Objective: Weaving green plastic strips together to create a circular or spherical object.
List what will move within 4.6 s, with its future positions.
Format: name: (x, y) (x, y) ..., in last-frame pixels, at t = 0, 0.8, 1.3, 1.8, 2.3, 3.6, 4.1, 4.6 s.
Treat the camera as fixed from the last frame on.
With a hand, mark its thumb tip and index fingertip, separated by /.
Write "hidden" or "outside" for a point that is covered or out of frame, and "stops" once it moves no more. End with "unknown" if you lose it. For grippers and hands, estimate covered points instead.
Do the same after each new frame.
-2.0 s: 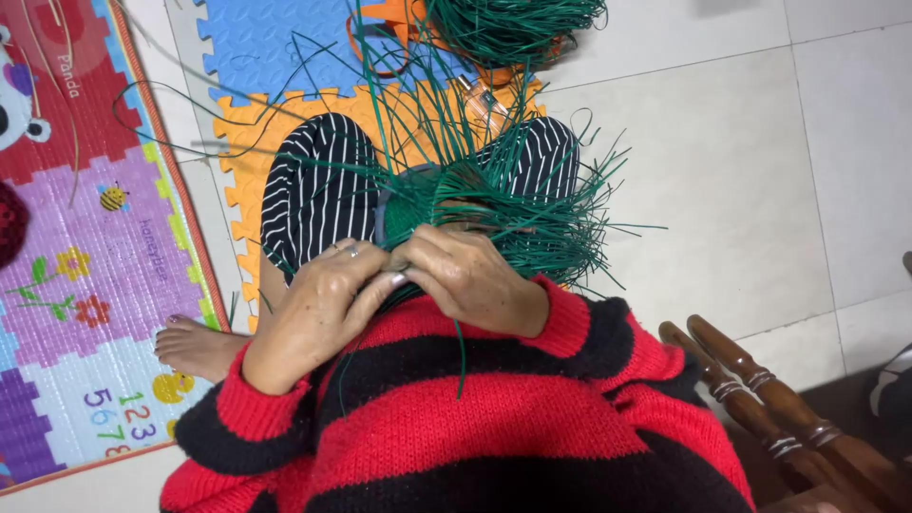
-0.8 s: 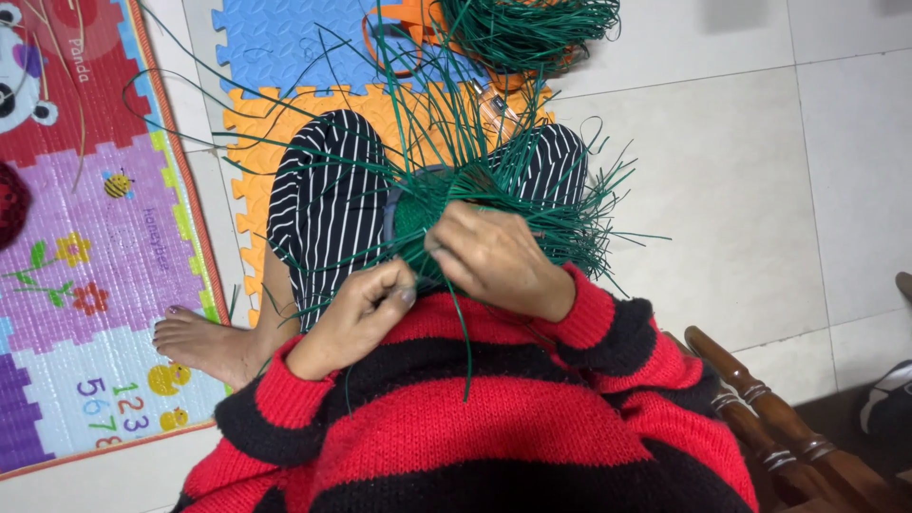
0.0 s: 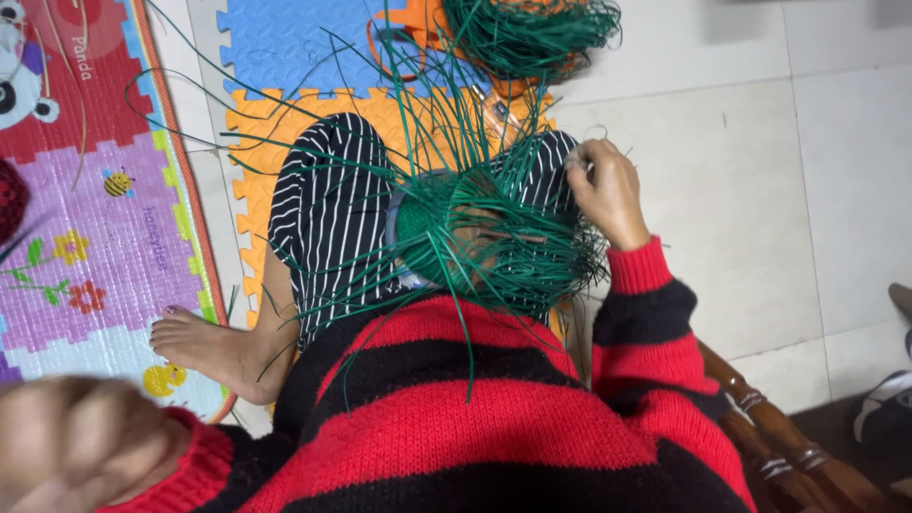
left hand: (94, 502)/(1, 495) (448, 307)/(440, 330) (377, 312)/(367, 335) (346, 338)/(341, 355) (368, 241)/(376, 246) (236, 307)/(242, 304) (237, 284)/(234, 280) (369, 258)/(390, 268)
right hand: (576, 166)/(576, 168) (472, 266)/(464, 263) (613, 111)/(609, 112) (686, 81)/(685, 75) (445, 223)/(447, 230) (462, 220)/(466, 219) (481, 188)/(478, 188) (453, 287)/(464, 277)

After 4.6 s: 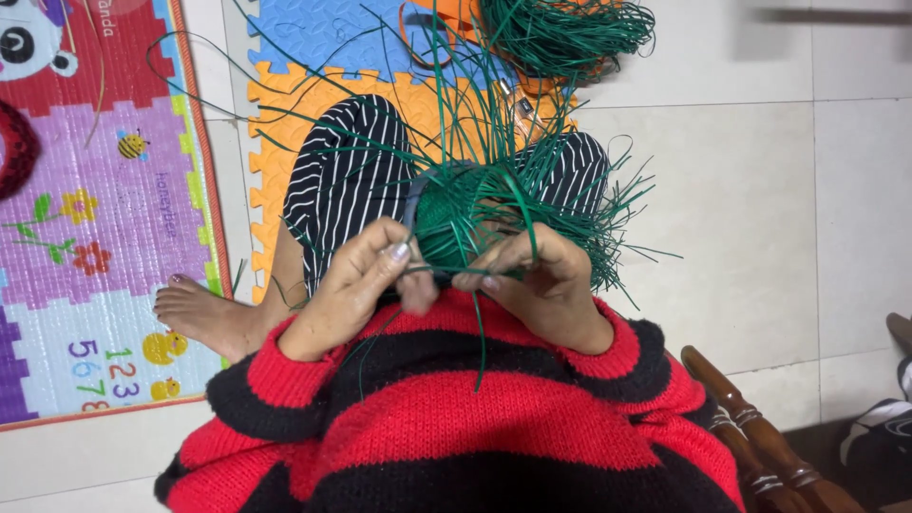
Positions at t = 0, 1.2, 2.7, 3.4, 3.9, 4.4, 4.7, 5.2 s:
bundle of green plastic strips: (561, 37) (561, 21) outside (550, 3) (533, 2) (526, 17) (526, 14) (529, 9)
left hand: (398, 245)/(416, 257) (286, 183)/(288, 184) (532, 58)/(540, 39) (500, 36)/(499, 26) (528, 71)/(517, 64) (534, 88)/(529, 77) (531, 82)/(532, 78) (526, 87)/(533, 81)
right hand: (481, 281)/(494, 271) (602, 31)/(596, 22) (570, 48)/(573, 30) (566, 94)/(569, 93) (574, 129)/(573, 61) (547, 110)/(576, 43) (557, 100)/(588, 36) (562, 94)/(587, 33)

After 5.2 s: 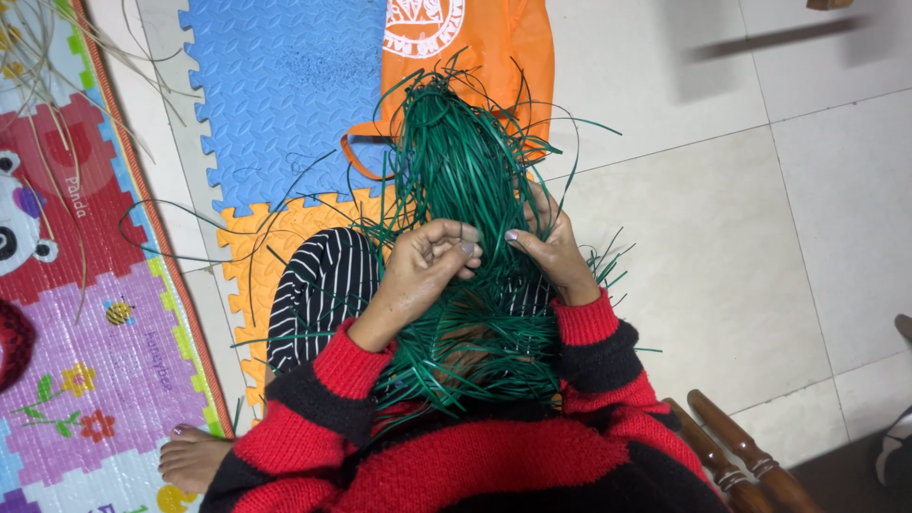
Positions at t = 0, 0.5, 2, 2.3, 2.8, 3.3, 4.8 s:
bundle of green plastic strips: (457, 171) (467, 173) (459, 171) (459, 172) (459, 167) (479, 156) (470, 160)
left hand: (469, 247)/(475, 235) (421, 221)/(425, 216) (486, 257)/(483, 242) (487, 256)/(484, 251) (482, 251)/(480, 246) (445, 223)/(459, 230) (453, 223)/(458, 222)
right hand: (509, 233)/(519, 173) (517, 235)/(527, 182) (507, 238)/(519, 181) (506, 237)/(518, 180) (508, 236)/(520, 181) (518, 221)/(539, 164) (501, 223)/(522, 167)

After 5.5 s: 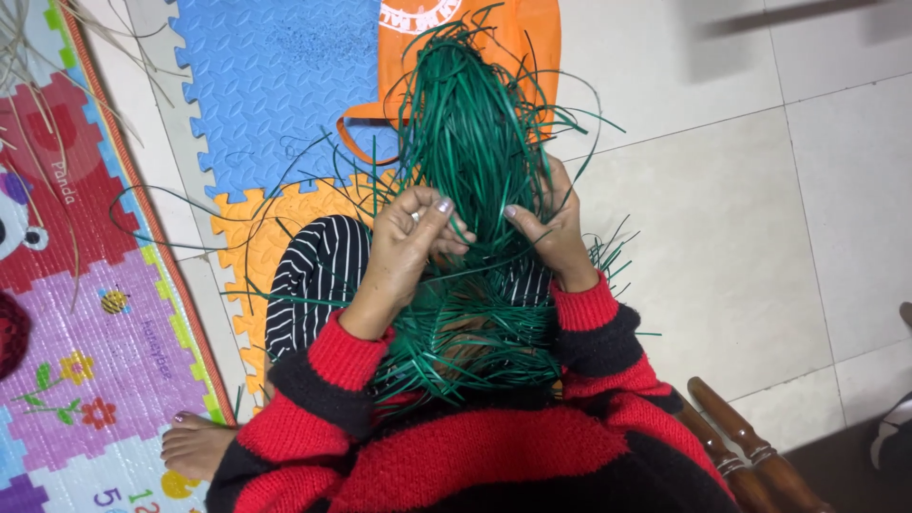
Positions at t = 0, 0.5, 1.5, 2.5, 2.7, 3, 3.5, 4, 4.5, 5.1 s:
bundle of green plastic strips: (472, 140) (479, 126) (458, 138) (459, 150) (459, 151) (466, 146) (485, 109) (505, 61) (472, 83) (478, 126)
left hand: (443, 201)/(446, 206) (416, 189)/(425, 196) (461, 214)/(456, 203) (464, 225)/(464, 212) (464, 230)/(470, 214) (446, 213)/(456, 204) (427, 204)/(435, 202) (408, 194)/(408, 188) (37, 420)/(12, 434) (393, 355)/(395, 341)
right hand: (504, 210)/(528, 151) (511, 188)/(541, 130) (497, 208)/(519, 152) (554, 224)/(528, 135) (491, 238)/(534, 134) (502, 203)/(543, 121) (515, 180)/(567, 105) (530, 117)/(565, 63) (475, 155)/(458, 127) (493, 260)/(483, 250)

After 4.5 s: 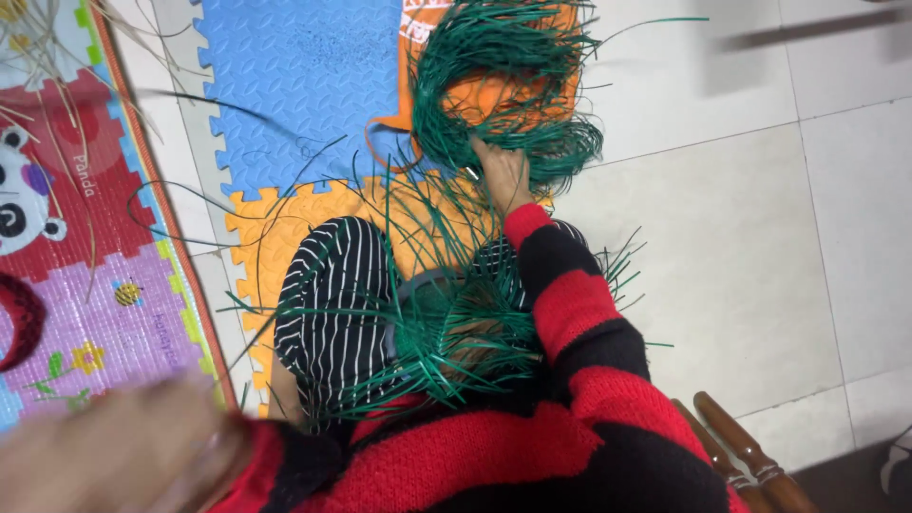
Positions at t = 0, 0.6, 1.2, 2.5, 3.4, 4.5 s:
bundle of green plastic strips: (492, 88) (499, 146) stops
long green plastic strip: hidden hidden hidden (639, 294) (625, 304) (602, 323)
left hand: (58, 412)/(35, 425) (414, 360)/(418, 347) (404, 426)/(405, 425) (292, 404)/(293, 401) (370, 366)/(382, 349) (329, 387)/(328, 391)
right hand: (490, 159)/(475, 131) (516, 268)/(507, 258) (538, 438)/(527, 432) unknown

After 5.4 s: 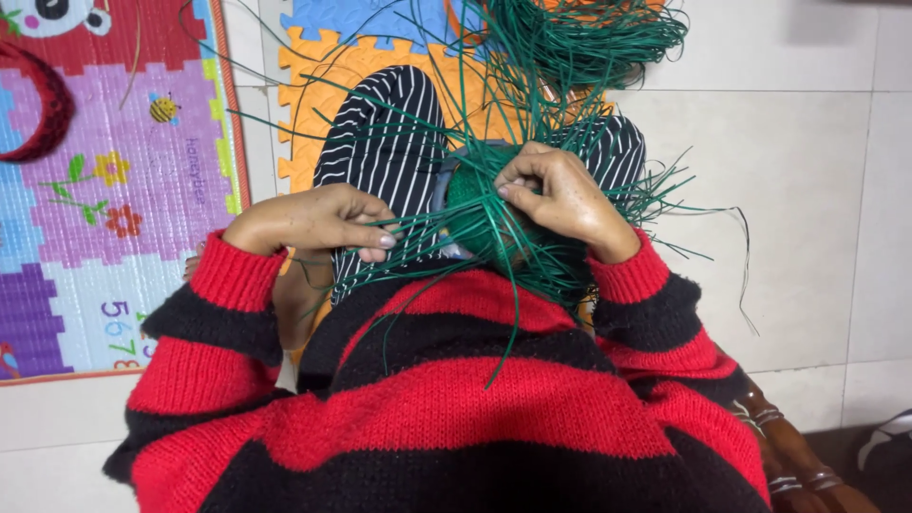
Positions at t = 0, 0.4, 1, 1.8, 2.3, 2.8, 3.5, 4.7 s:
long green plastic strip: (670, 209) (676, 211) (677, 213) (666, 221) (684, 209) (686, 203) (692, 204) (693, 205)
left hand: (386, 237)/(393, 237) (409, 221)/(408, 231) (401, 219)/(404, 231) (398, 226)/(399, 234) (395, 227)/(385, 241) (474, 201)/(477, 202) (474, 197)/(475, 199) (474, 205)/(468, 198)

